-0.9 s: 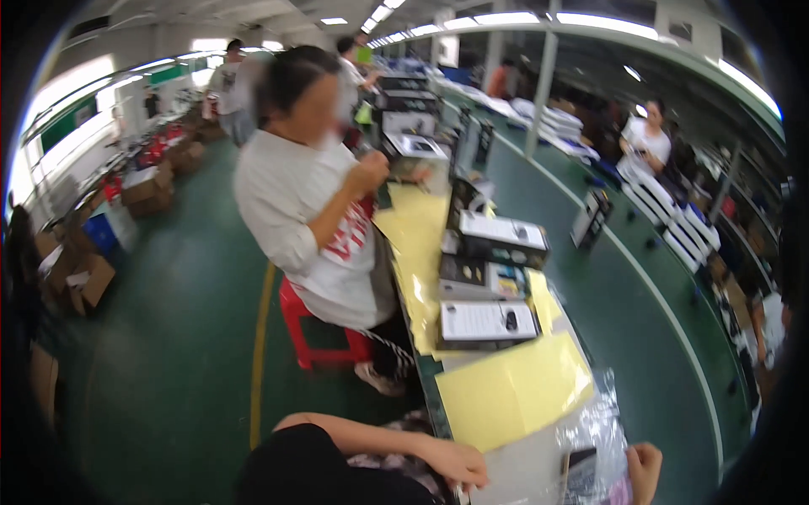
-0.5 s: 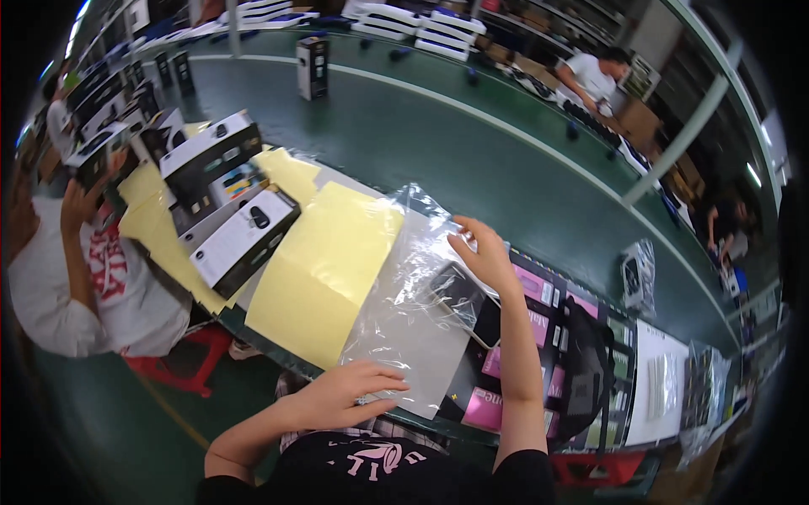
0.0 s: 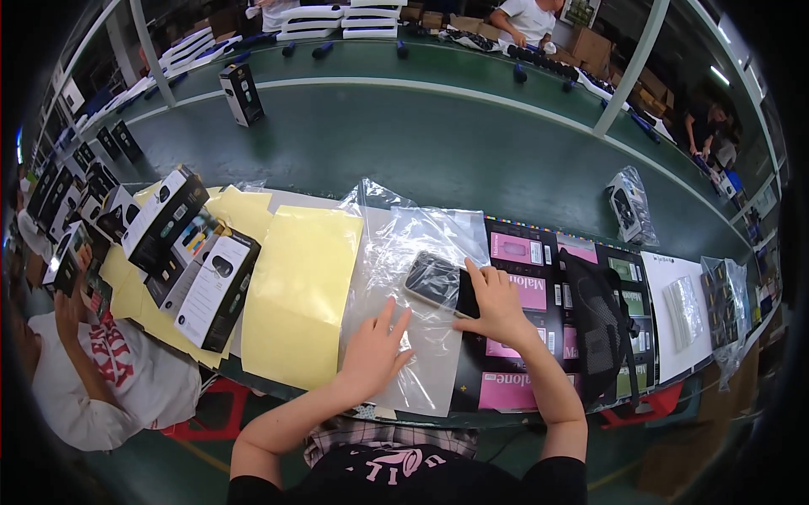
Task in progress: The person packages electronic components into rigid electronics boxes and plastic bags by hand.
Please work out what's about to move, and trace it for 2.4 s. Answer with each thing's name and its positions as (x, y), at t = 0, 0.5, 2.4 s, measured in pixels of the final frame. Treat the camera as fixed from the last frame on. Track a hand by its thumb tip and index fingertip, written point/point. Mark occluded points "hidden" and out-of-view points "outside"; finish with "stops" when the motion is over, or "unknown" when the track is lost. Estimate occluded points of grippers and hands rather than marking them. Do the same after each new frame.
black smartphone: (444, 285) (485, 264) (431, 291)
left hand: (410, 353)/(407, 314) (409, 315)/(394, 276) (342, 413)/(339, 409)
right hand: (455, 324)/(472, 262) (487, 299)/(520, 248) (495, 335)/(510, 324)

